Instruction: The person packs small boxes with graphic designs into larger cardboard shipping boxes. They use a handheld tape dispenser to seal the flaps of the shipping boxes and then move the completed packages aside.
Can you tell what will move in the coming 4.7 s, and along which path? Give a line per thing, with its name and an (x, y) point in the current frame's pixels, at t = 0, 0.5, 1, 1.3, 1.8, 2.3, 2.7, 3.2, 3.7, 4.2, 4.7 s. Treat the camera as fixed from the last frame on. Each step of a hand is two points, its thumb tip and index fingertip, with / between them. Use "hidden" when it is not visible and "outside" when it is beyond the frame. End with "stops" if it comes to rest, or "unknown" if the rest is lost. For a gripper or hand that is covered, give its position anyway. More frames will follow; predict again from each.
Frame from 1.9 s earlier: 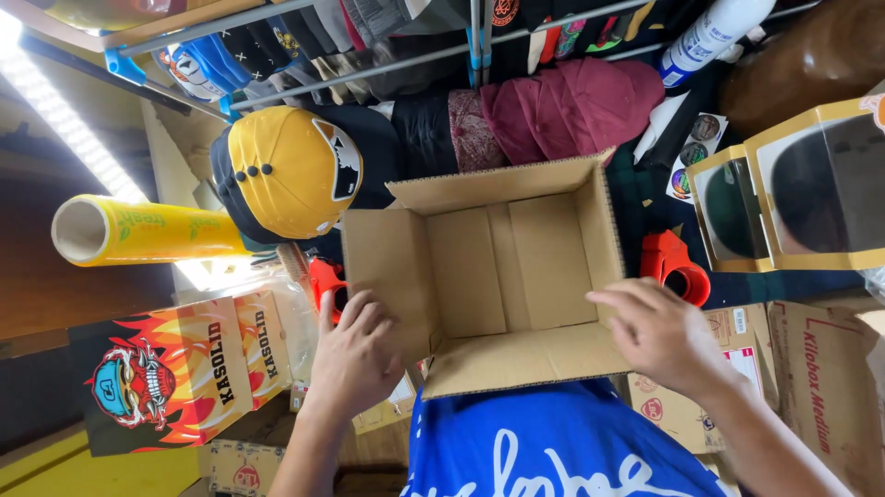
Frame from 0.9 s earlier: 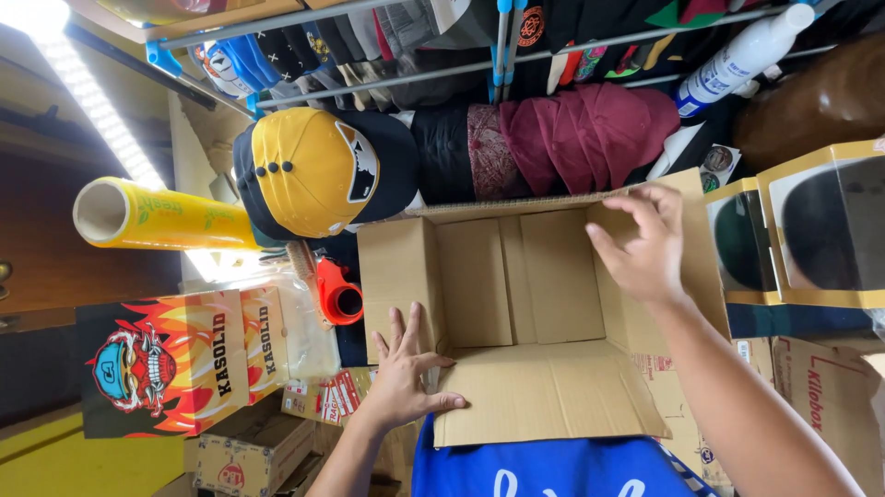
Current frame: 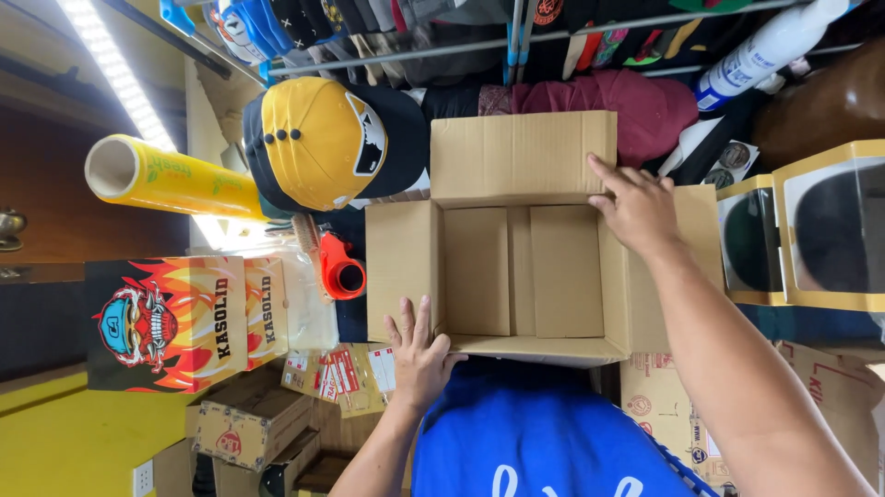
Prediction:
black box with flame and mask graphic: (166, 324) (166, 324) (166, 324) (163, 325) (147, 322) (111, 332) (271, 268) (502, 258) (516, 254) stops
left hand: (473, 357)/(442, 347) (460, 363)/(451, 339) (145, 372)/(95, 418) (147, 361)/(187, 340) (146, 352)/(177, 355) (139, 361)/(138, 367) (280, 335)/(226, 302) (460, 280)/(446, 246) (407, 291)/(385, 260) (437, 346)/(468, 331) (395, 332)/(375, 293)
right hand: (593, 200)/(587, 160) (593, 200)/(593, 161) (568, 261)/(587, 228) (513, 282)/(516, 247) (331, 253)/(322, 223) (167, 301)/(173, 259) (388, 256)/(388, 213) (558, 290)/(572, 268) (624, 333)/(636, 331) (618, 351)/(623, 359) (652, 335)/(694, 309)

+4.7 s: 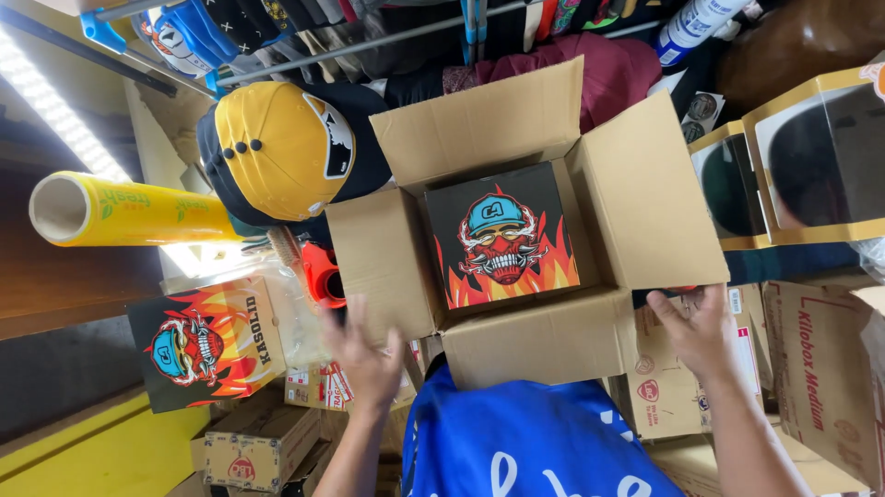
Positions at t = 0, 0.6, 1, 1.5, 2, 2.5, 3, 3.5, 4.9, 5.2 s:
brown cardboard shipping box: (512, 237) (509, 239) (510, 241) (507, 220) (504, 230) (502, 221) (508, 243) (505, 258) (501, 261) (494, 261)
red handheld tape dispenser: (678, 290) (678, 290) (678, 290) (678, 290) (678, 290) (678, 290) (678, 290) (678, 290) (661, 243) (595, 220)
left hand: (390, 333)/(362, 296) (442, 353)/(472, 328) (454, 348)/(475, 326) (466, 311)/(408, 289) (453, 322)/(434, 288) (452, 316)/(448, 282) (467, 319)/(445, 282) (451, 262)/(438, 231) (466, 270)/(467, 243) (457, 269)/(458, 243)
right hand: (645, 294)/(683, 263) (645, 320)/(586, 285) (641, 302)/(587, 287) (594, 281)/(611, 264) (592, 291)/(623, 254) (512, 111)/(576, 49) (565, 218)/(569, 204) (573, 249)/(576, 235) (635, 256)/(668, 263) (628, 245)/(621, 240)

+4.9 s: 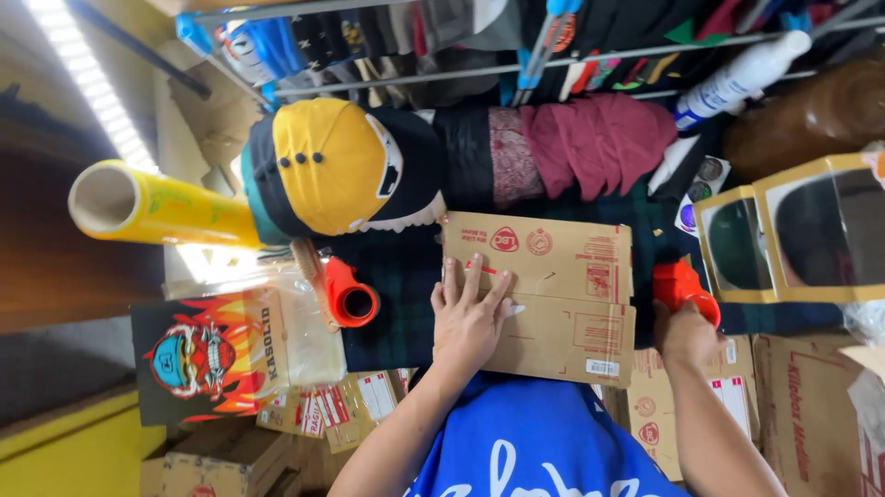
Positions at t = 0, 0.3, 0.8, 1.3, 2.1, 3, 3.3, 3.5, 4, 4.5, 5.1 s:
brown cardboard shipping box: (536, 297) (531, 297) (537, 288) (536, 281) (536, 281) (539, 281) (545, 277) (544, 278) (548, 284) (542, 289) (540, 285)
red handheld tape dispenser: (684, 294) (655, 268) (534, 297) (526, 300) (515, 288) (516, 283) (627, 292) (669, 306) (713, 311) (678, 306) (688, 315)
left hand: (509, 303)/(509, 277) (501, 302)/(503, 276) (487, 289)/(476, 265) (486, 291)/(496, 303) (438, 278)/(441, 279) (504, 314)/(460, 265) (507, 312)/(467, 262) (508, 312)/(467, 263) (509, 312)/(470, 262) (526, 316)/(530, 279) (625, 334)/(643, 292)
right hand: (652, 303)/(682, 313) (670, 294)/(659, 289) (547, 315)/(541, 305) (538, 314)/(545, 307) (525, 302)/(541, 301) (527, 291)/(548, 295) (639, 296)/(665, 301) (685, 317)/(696, 316) (728, 323)/(735, 321) (687, 319)/(700, 318) (696, 332)/(703, 339)

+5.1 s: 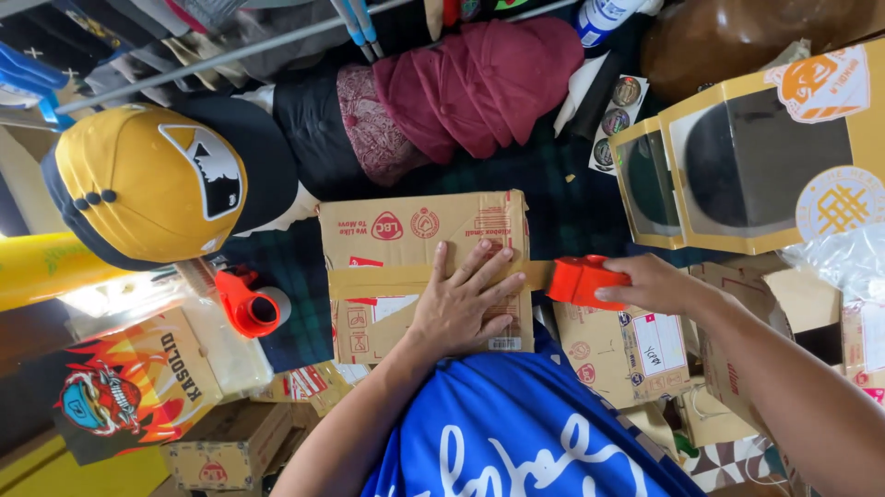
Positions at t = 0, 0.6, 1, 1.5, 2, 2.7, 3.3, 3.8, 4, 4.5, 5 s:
red handheld tape dispenser: (586, 283) (573, 277) (550, 272) (578, 259) (589, 290) (568, 312) (550, 391) (536, 396) (533, 390) (530, 381) (541, 378)
left hand: (513, 320)/(527, 274) (514, 318)/(530, 272) (515, 320)/(526, 274) (522, 320)/(537, 272) (544, 316)/(532, 273) (564, 272)/(560, 278) (489, 144)/(475, 158) (488, 176)/(482, 174) (490, 178)/(484, 166) (521, 278)/(523, 252) (520, 282)/(525, 252)
right hand: (593, 302)/(606, 303) (576, 285)/(601, 289) (556, 289)/(576, 284) (574, 290)/(586, 267) (585, 310)/(603, 300) (574, 335)/(569, 340) (556, 413)/(565, 431) (539, 417)/(548, 437) (535, 406)/(546, 432) (530, 401)/(537, 420) (527, 393)/(553, 391)

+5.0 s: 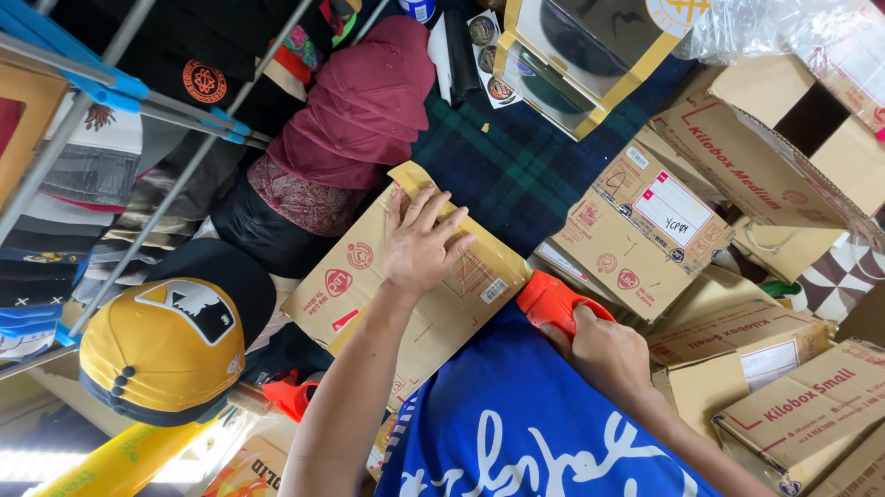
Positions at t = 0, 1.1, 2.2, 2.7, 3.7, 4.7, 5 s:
brown cardboard shipping box: (404, 279) (393, 289) (398, 284) (408, 282) (421, 326) (422, 316) (424, 314)
red handheld tape dispenser: (557, 305) (551, 175) (551, 175) (551, 175) (551, 175) (538, 176) (546, 174)
left hand: (477, 235)/(466, 209) (436, 198)/(417, 175) (470, 298)/(452, 272) (351, 269)/(313, 255) (356, 372)/(362, 400) (399, 276)/(355, 258) (397, 276)/(353, 256)
right hand: (547, 324)/(576, 309) (449, 245)/(445, 220) (504, 297)/(505, 262) (482, 292)/(500, 263) (398, 240)/(410, 228) (545, 187)/(548, 180) (615, 134)/(622, 124)

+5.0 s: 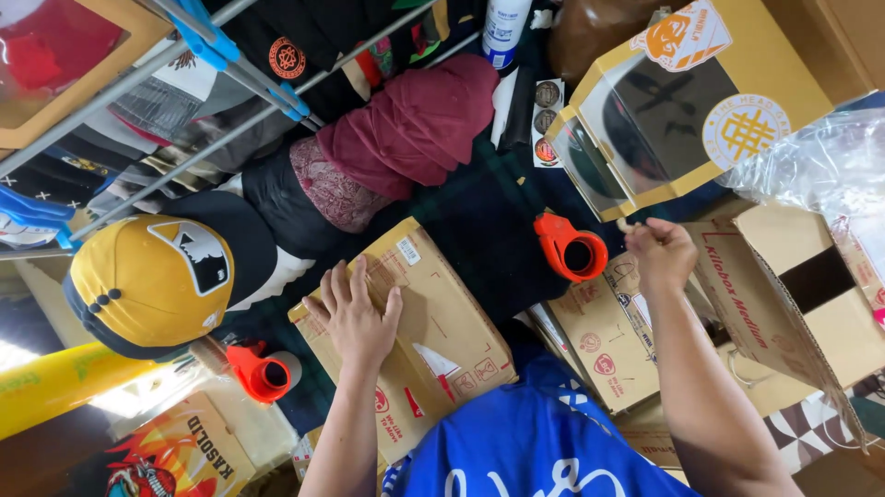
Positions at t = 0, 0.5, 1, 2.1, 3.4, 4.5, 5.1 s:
brown cardboard shipping box: (408, 334) (406, 334) (406, 341) (433, 307) (434, 315) (434, 315) (439, 303)
red handheld tape dispenser: (570, 247) (570, 247) (570, 247) (570, 247) (509, 293) (585, 364) (587, 369)
left hand: (396, 291)/(361, 259) (400, 288)/(387, 244) (428, 231)/(408, 223) (360, 310)/(303, 289) (493, 240)/(491, 250) (462, 202)/(440, 168) (464, 201)/(438, 180)
right hand: (639, 230)/(649, 223) (649, 219)/(649, 209) (531, 339)/(523, 344) (515, 214)/(517, 205) (521, 323)/(528, 334) (596, 388)/(595, 386) (583, 398)/(612, 417)

